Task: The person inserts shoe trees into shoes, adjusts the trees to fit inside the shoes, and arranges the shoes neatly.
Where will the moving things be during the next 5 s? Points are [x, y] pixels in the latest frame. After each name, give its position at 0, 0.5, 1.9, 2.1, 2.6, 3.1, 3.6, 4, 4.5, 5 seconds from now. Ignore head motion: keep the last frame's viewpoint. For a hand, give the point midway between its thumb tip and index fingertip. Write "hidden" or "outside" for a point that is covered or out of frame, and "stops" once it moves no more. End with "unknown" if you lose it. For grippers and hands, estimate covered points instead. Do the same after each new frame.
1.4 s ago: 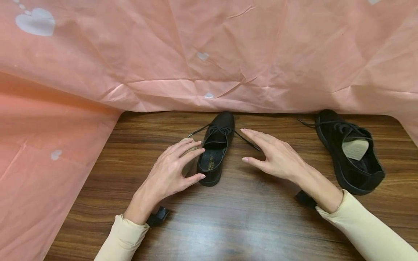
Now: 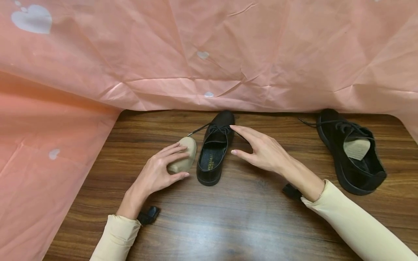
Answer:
beige shoe tree: [185, 157] [184, 157] [184, 153] [184, 153] [185, 153] [185, 152] [184, 156] [186, 157] [189, 160] [192, 164]
right hand: [235, 139] [229, 137] [228, 135] unknown

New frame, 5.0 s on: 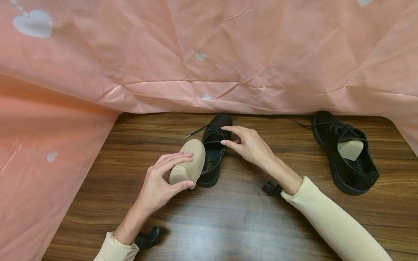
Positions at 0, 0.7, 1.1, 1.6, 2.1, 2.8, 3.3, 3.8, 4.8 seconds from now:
beige shoe tree: [189, 164] [200, 168] [204, 167] [209, 165] [210, 167] [211, 163] [212, 161] [212, 159] [213, 156]
black lace-up shoe: [214, 149] [215, 143] [216, 141] stops
left hand: [197, 172] [207, 176] [210, 173] [212, 171] [215, 173] [216, 167] [217, 166] [217, 163] [214, 155]

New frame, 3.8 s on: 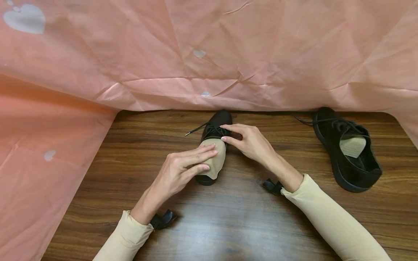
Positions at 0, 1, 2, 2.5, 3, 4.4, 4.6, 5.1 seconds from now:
beige shoe tree: [212, 158] [212, 155] [213, 152] [213, 150] [213, 148] [213, 147] stops
black lace-up shoe: [216, 136] [215, 136] [215, 143] stops
left hand: [217, 162] [214, 153] [212, 151] [213, 149] [213, 147] [216, 142] [216, 140] [215, 132]

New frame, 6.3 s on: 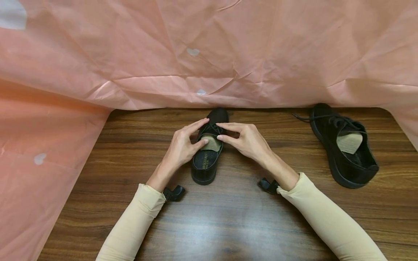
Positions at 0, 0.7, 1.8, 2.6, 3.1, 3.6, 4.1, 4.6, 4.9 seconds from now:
beige shoe tree: [210, 143] [210, 142] [209, 142] [210, 142] [219, 142] [228, 143] [238, 144] [250, 145] [253, 145]
black lace-up shoe: [210, 145] [210, 145] [210, 145] [210, 145] [219, 145] [228, 145] [238, 146] [250, 148] [253, 148]
left hand: [212, 130] [212, 129] [206, 137] [207, 139] [217, 144] [227, 145] [238, 148] [249, 152] [254, 153]
right hand: [221, 130] [221, 131] [226, 137] [225, 138] [233, 137] [243, 137] [253, 138] [266, 139] [269, 140]

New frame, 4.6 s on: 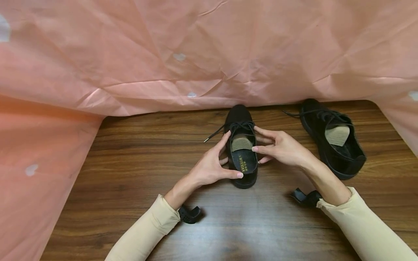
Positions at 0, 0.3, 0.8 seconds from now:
beige shoe tree: [242, 144] [245, 144] [255, 145]
black lace-up shoe: [242, 146] [245, 146] [255, 146]
left hand: [241, 150] [245, 151] [256, 152]
right hand: [256, 137] [260, 138] [271, 138]

